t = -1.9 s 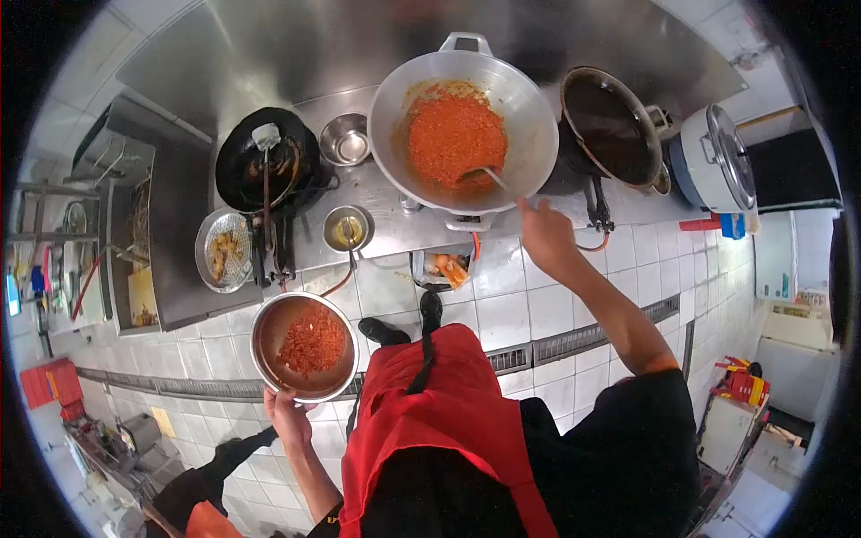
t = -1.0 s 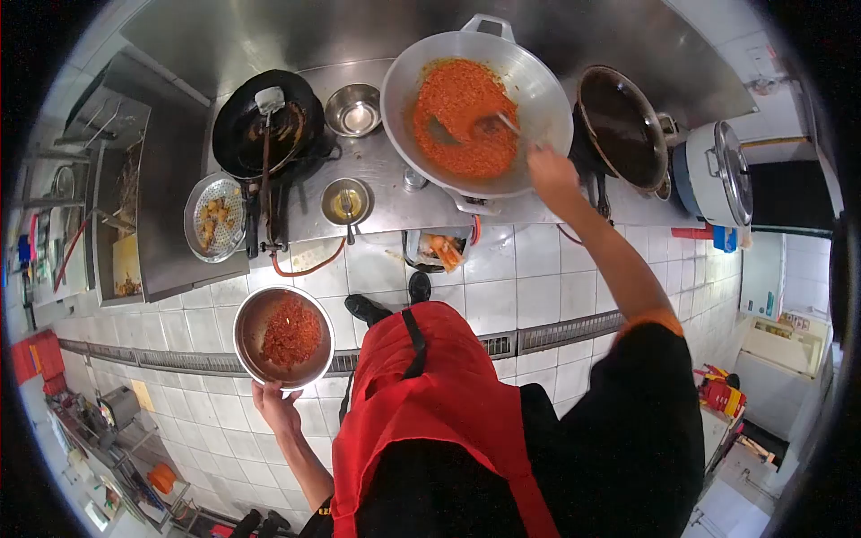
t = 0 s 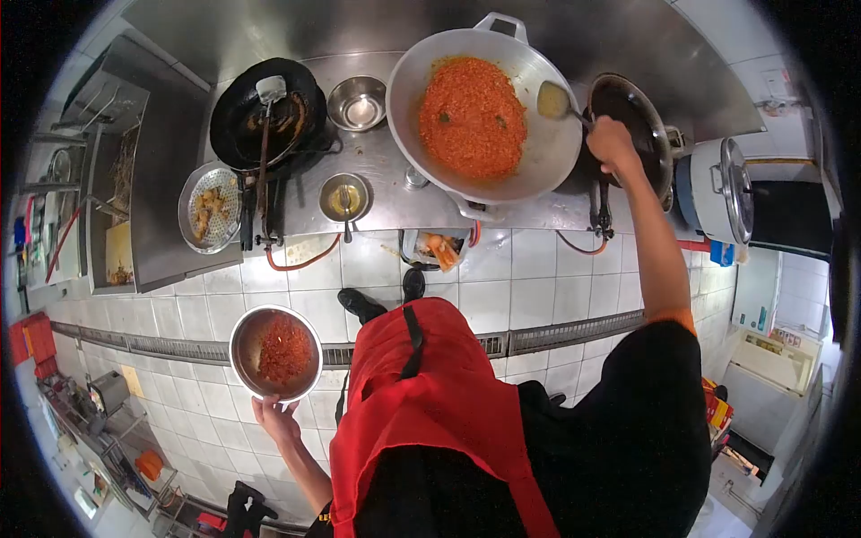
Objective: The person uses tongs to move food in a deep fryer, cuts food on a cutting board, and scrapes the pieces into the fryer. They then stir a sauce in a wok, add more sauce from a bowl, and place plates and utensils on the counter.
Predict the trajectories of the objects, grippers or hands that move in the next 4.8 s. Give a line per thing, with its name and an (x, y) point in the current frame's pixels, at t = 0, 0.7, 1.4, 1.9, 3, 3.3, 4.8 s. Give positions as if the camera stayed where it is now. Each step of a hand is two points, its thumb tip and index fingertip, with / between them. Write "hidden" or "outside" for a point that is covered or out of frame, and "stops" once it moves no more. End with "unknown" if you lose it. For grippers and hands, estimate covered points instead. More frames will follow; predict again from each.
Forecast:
steel mixing bowl: (274, 354) (292, 400) (318, 428) (259, 397) (223, 358) (248, 240) (493, 59)
long metal spatula: (572, 110) (461, 38) (542, 137) (481, 119) (533, 139) (571, 154) (555, 128)
left hand: (272, 397)/(263, 389) (305, 436)/(298, 432) (322, 452)/(323, 446) (269, 424)/(270, 418) (242, 394)/(238, 385) (238, 310)/(226, 297) (438, 60)/(438, 52)
right hand: (594, 133)/(598, 136) (503, 23)/(498, 24) (597, 201)/(584, 175) (501, 165)/(500, 151) (544, 184)/(544, 171) (580, 206)/(582, 184) (586, 203)/(586, 173)

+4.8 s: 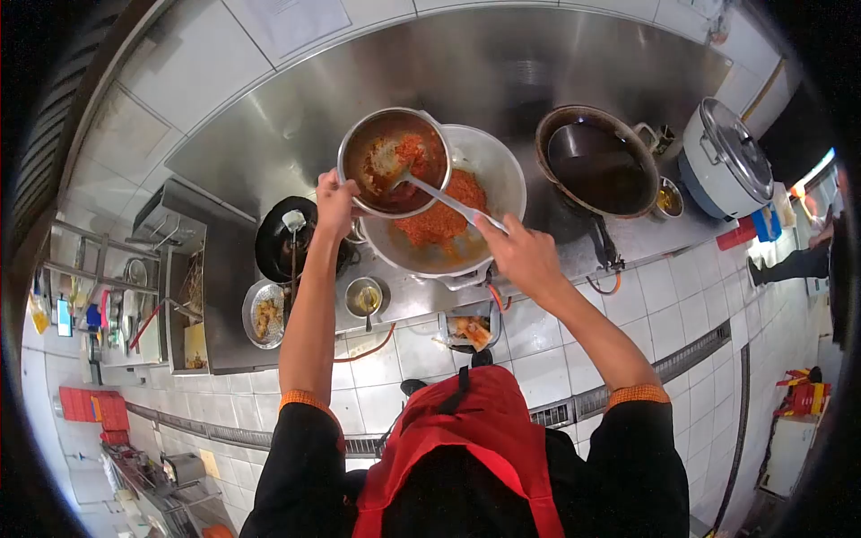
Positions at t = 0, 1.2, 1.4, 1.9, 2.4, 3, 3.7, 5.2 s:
steel mixing bowl: (394, 163) (394, 155) (404, 157) (401, 150) (414, 136) (432, 145) (421, 131) (398, 133)
long metal spatula: (437, 195) (434, 186) (438, 176) (446, 184) (464, 164) (481, 179) (478, 151) (456, 160)
left hand: (355, 182)/(354, 176) (362, 175)/(355, 177) (366, 181)/(365, 175) (361, 175)/(363, 159) (373, 162)/(370, 171) (394, 164)/(395, 161) (380, 151)/(381, 157) (365, 163)/(363, 160)
right hand: (499, 243)/(481, 218) (484, 237)/(473, 214) (483, 231)/(475, 207) (501, 232)/(489, 211) (499, 205)/(496, 185) (521, 211)/(515, 191) (518, 197)/(517, 173) (496, 204)/(488, 179)

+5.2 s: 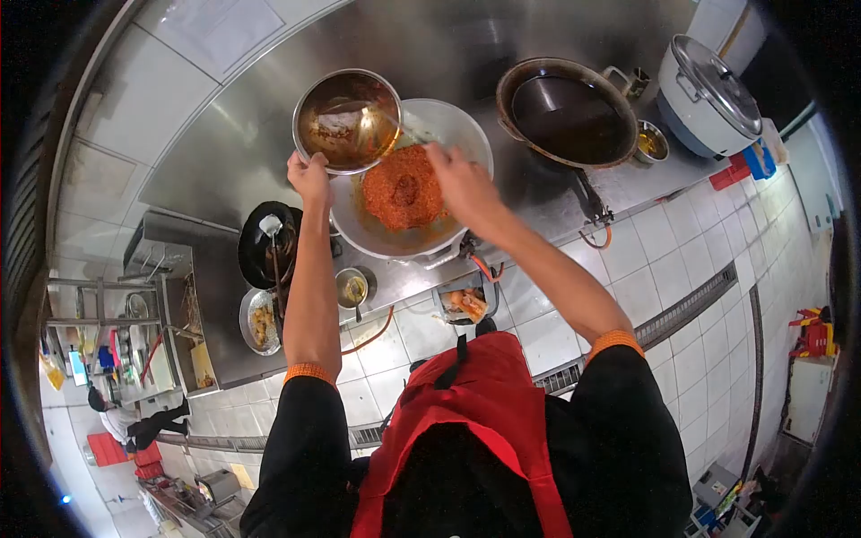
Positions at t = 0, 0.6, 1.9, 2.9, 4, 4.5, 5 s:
steel mixing bowl: (347, 121) (335, 148) (313, 413) (354, 485) (434, 512) (342, 520) (267, 498)
long metal spatula: (410, 136) (441, 152) (457, 192) (474, 202) hidden hidden hidden
left hand: (320, 158)/(317, 156) (303, 177)/(300, 184) (322, 442)/(311, 434) (364, 505)/(362, 502) (443, 511)/(450, 512) (352, 524)/(357, 525) (277, 505)/(279, 505)
right hand: (450, 175)/(438, 151) (506, 196)/(481, 171) (478, 225)/(463, 201) (468, 283)/(453, 253) (375, 349)/(373, 347) (295, 413)/(295, 408) (283, 393)/(286, 391)

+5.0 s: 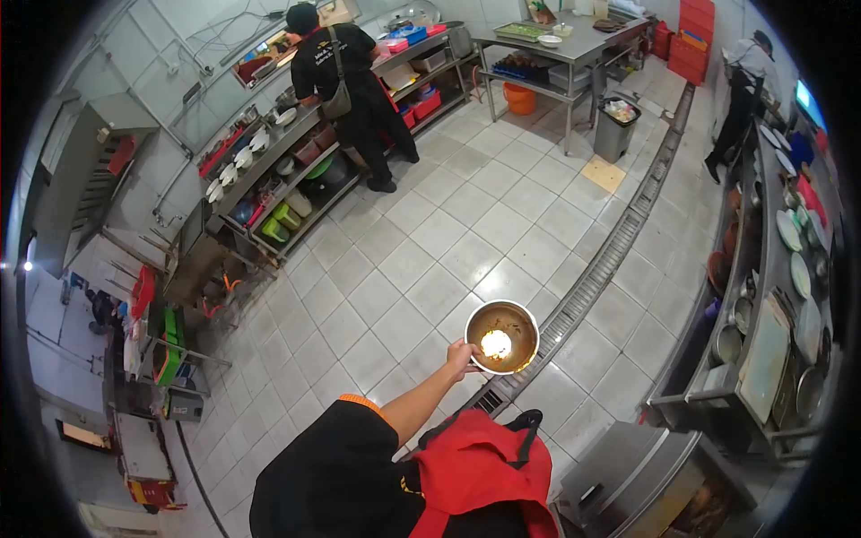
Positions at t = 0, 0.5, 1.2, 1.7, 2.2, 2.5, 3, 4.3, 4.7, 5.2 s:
steel mixing bowl: (502, 338) (492, 270) (614, 200) (660, 215) (705, 230) (701, 226) (701, 225) (748, 226) (778, 257) (779, 325)
left hand: (476, 351)/(476, 344) (475, 283)/(473, 281) (594, 193)/(592, 194) (648, 210)/(644, 208) (682, 223)/(687, 217) (681, 222)/(683, 217) (682, 214)/(683, 211) (731, 208)/(733, 211) (771, 235)/(773, 241) (780, 296)/(780, 300)
right hand: (545, 503)/(546, 500) (612, 415)/(607, 419) (736, 523)/outside outside outside outside outside outside outside outside

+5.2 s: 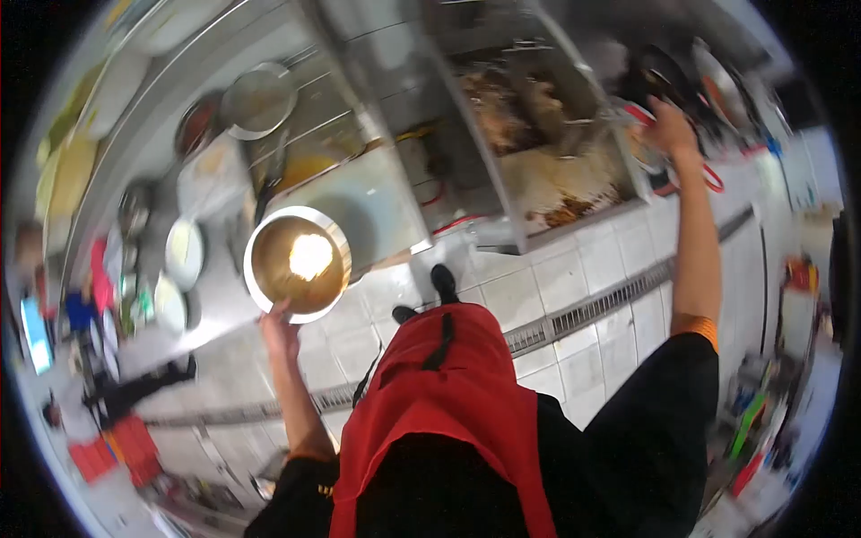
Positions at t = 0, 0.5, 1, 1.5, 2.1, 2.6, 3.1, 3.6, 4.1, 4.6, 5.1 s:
steel mixing bowl: (297, 264) (332, 256) (508, 247) (592, 259) (332, 209) (327, 203) stops
wire fryer basket with red handle: (558, 110) (540, 83) (540, 83) (540, 83) (540, 83) (540, 83) (540, 83) (540, 83) (540, 83) hidden hidden
white plate with cabbage leaf: (170, 305) (170, 305) (170, 305) (170, 305) (170, 305) (170, 305) (170, 306) (163, 283) stops
metal tongs: (241, 252) (241, 252) (241, 252) (241, 252) (241, 252) (241, 252) (241, 252) (241, 252) (233, 260) (188, 198) (129, 317)
left hand: (284, 303)/(278, 290) (314, 292)/(307, 279) (475, 267)/(478, 244) (570, 283)/(567, 269) (337, 260)/(341, 247) (305, 443)/(307, 432) (253, 445)/(257, 437) (262, 463)/(271, 459) (237, 450)/(244, 446) (255, 460)/(261, 453) (221, 469)/(223, 457)
right hand: (642, 128)/(649, 105) (605, 131)/(604, 99) (588, 379)/(598, 372) (583, 397)/(581, 394) (592, 324)/(590, 320) (299, 325)/(300, 322) (182, 308)/(191, 326) (192, 288)/(195, 283) (242, 276)/(252, 269) (214, 199)/(219, 192) (154, 334)/(152, 323)

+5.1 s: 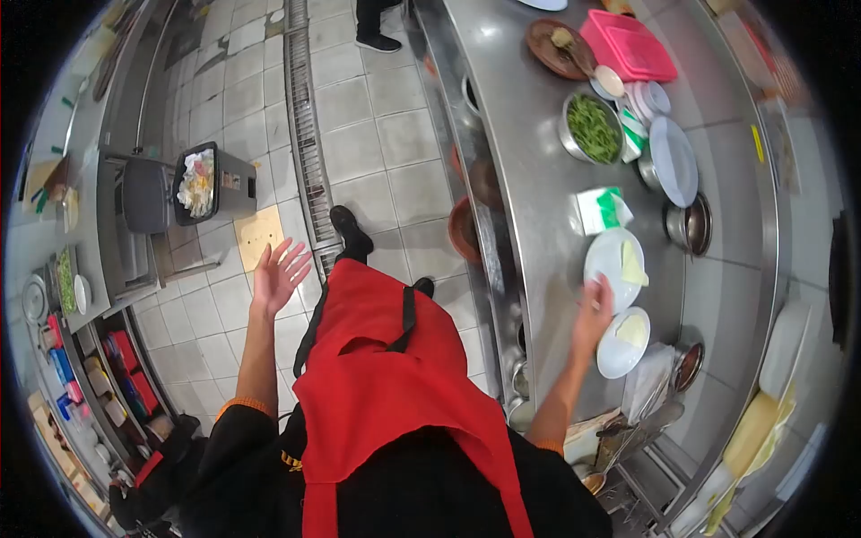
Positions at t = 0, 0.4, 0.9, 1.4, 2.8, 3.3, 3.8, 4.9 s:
empty white plate: hidden hidden hidden hidden (438, 30) (461, 146) (547, 233) outside
left hand: (269, 244)/(291, 239) (293, 161)/(306, 163) (346, 155)/(347, 156) (335, 130)/(336, 131) (344, 139)/(350, 143) (260, 127)/(269, 136) (288, 89)/(291, 95) (336, 13)/(340, 18)
right hand: (590, 287)/(601, 278) (412, 163)/(425, 171) (462, 19)/(479, 15) (531, 18)/(542, 21) (440, 42)/(436, 34) (425, 133)/(431, 108) (504, 220)/(523, 202) outside

